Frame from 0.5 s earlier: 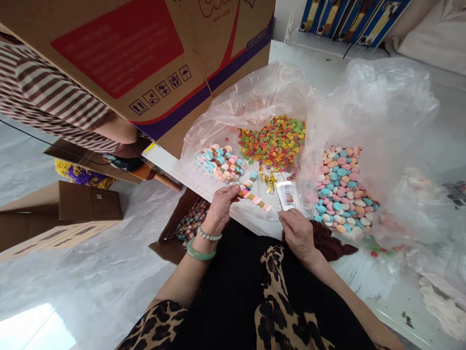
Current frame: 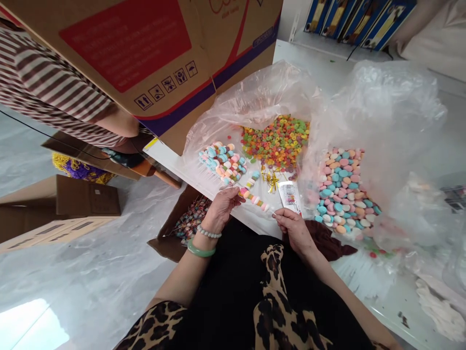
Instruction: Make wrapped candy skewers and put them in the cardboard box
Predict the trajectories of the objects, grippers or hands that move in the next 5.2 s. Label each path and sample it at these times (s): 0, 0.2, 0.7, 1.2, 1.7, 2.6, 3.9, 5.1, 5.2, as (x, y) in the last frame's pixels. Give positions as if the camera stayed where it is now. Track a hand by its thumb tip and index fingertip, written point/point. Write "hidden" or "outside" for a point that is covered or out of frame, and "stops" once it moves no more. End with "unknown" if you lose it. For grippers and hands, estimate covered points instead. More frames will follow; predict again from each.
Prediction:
pink marshmallow candy skewer: (255, 199) (253, 198) (252, 195) (251, 197) (249, 193) (242, 193) (246, 194) (237, 186) (240, 187)
clear printed candy wrapper: (234, 190) (238, 189) (242, 186) (241, 188) (241, 186) (234, 188) (244, 196) (239, 188) (241, 188)
left hand: (241, 187)/(240, 192) (242, 186)/(243, 192) (250, 188)/(250, 191) (241, 184)/(243, 194) (244, 185)/(246, 188) (231, 180)/(235, 178) (248, 187)/(250, 196) (250, 190)/(249, 199) (255, 193)/(254, 200)
right hand: (276, 217)/(275, 220) (274, 217)/(274, 221) (266, 215)/(267, 217) (267, 213)/(268, 217) (262, 210)/(263, 214) (264, 212)/(267, 212) (254, 205)/(254, 200) (258, 211)/(253, 197) (259, 209)/(255, 196)

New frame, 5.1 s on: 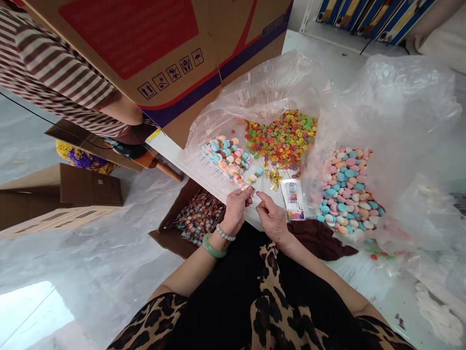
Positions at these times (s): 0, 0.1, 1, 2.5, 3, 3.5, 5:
pink marshmallow candy skewer: (240, 182) (242, 182) (240, 186) (262, 200) (260, 195) (258, 189) (253, 179)
clear printed candy wrapper: (241, 184) (243, 184) (242, 188) (262, 200) (260, 196) (259, 191) (252, 181)
left hand: (253, 186)/(251, 195) (257, 189)/(256, 196) (259, 197)/(257, 196) (262, 194)/(264, 195) (257, 188)/(262, 192) (267, 206)/(267, 208) (252, 194)/(248, 201)

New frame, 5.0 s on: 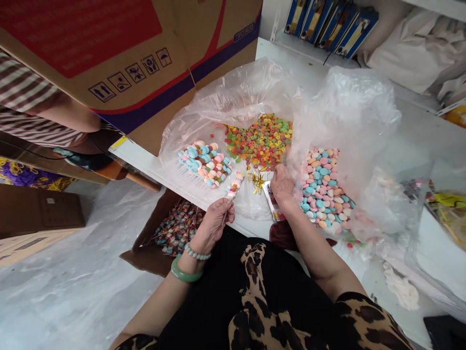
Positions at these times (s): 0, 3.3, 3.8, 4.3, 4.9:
pink marshmallow candy skewer: (235, 185) (214, 193) (209, 220) (205, 244) hidden
clear printed candy wrapper: (234, 187) (216, 193) (210, 220) (205, 244) hidden
left hand: (235, 200)/(231, 207) (212, 196)/(223, 195) (211, 248)/(217, 233) (205, 253)/(201, 249) (178, 236)/(179, 233)

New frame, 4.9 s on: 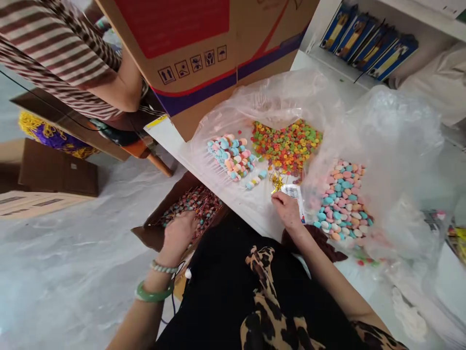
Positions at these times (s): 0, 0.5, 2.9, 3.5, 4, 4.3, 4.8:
blue marshmallow candy skewer: (256, 181) (256, 181) (256, 181) (256, 181) (265, 184) (268, 184) (261, 169)
clear printed candy wrapper: (293, 199) (296, 200) (250, 215) (232, 199) (229, 193) (224, 184) (247, 187)
left hand: (197, 220)/(196, 218) (245, 204)/(244, 205) (243, 184)/(246, 193) (235, 197)/(232, 201) (236, 192)/(232, 194) (229, 181)/(226, 185) (254, 188)/(252, 190)
right hand: (274, 201)/(269, 202) (294, 211)/(291, 209) (252, 206)/(256, 208) (245, 197)/(243, 196) (267, 206)/(266, 204) (275, 206)/(275, 209) (266, 197)/(266, 201)

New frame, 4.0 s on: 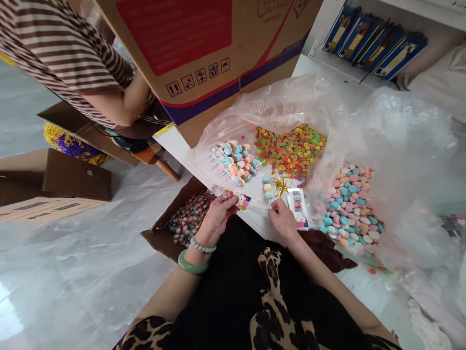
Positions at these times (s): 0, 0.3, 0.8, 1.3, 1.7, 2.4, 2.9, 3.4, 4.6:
blue marshmallow candy skewer: (268, 188) (271, 188) (264, 173) (256, 177) (255, 176) (257, 197) (256, 198) (255, 198) (250, 195)
clear printed candy wrapper: (232, 197) (227, 189) (249, 192) (246, 193) (249, 193) (236, 174) (242, 182) (240, 182) (250, 192)
left hand: (239, 197)/(235, 198) (232, 186)/(229, 190) (256, 192)/(255, 195) (262, 194)/(256, 198) (258, 190)/(255, 195) (232, 175)/(237, 176) (243, 179)/(241, 181) (241, 183)/(240, 187) (252, 190)/(252, 199)
right hand: (271, 210)/(269, 208) (278, 210)/(278, 213) (268, 202)/(269, 206) (263, 201)/(263, 205) (262, 199)/(263, 203) (277, 221)/(275, 228) (277, 220)/(274, 225) (272, 221)/(272, 224) (266, 216)/(265, 221)

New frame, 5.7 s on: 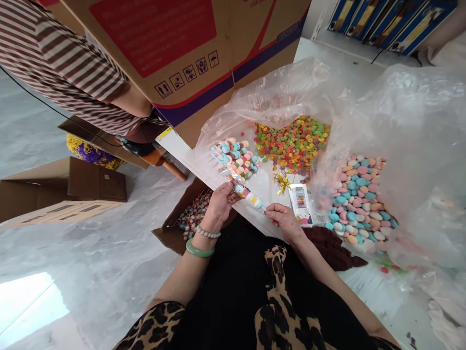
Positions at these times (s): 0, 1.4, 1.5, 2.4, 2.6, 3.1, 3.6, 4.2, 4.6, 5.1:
clear printed candy wrapper: (237, 187) (244, 196) (241, 197) (243, 197) (238, 195) (244, 190) (247, 193) (244, 195) (248, 197) (251, 198)
left hand: (234, 181)/(235, 185) (243, 188)/(244, 183) (240, 187)/(240, 181) (245, 195)/(244, 190) (245, 194)/(243, 191) (242, 184)/(244, 189) (245, 184)/(247, 189) (242, 182)/(242, 184) (254, 190)/(252, 193) (244, 181)/(248, 183)
right hand: (266, 212)/(267, 215) (260, 212)/(260, 212) (259, 212)/(259, 210) unknown

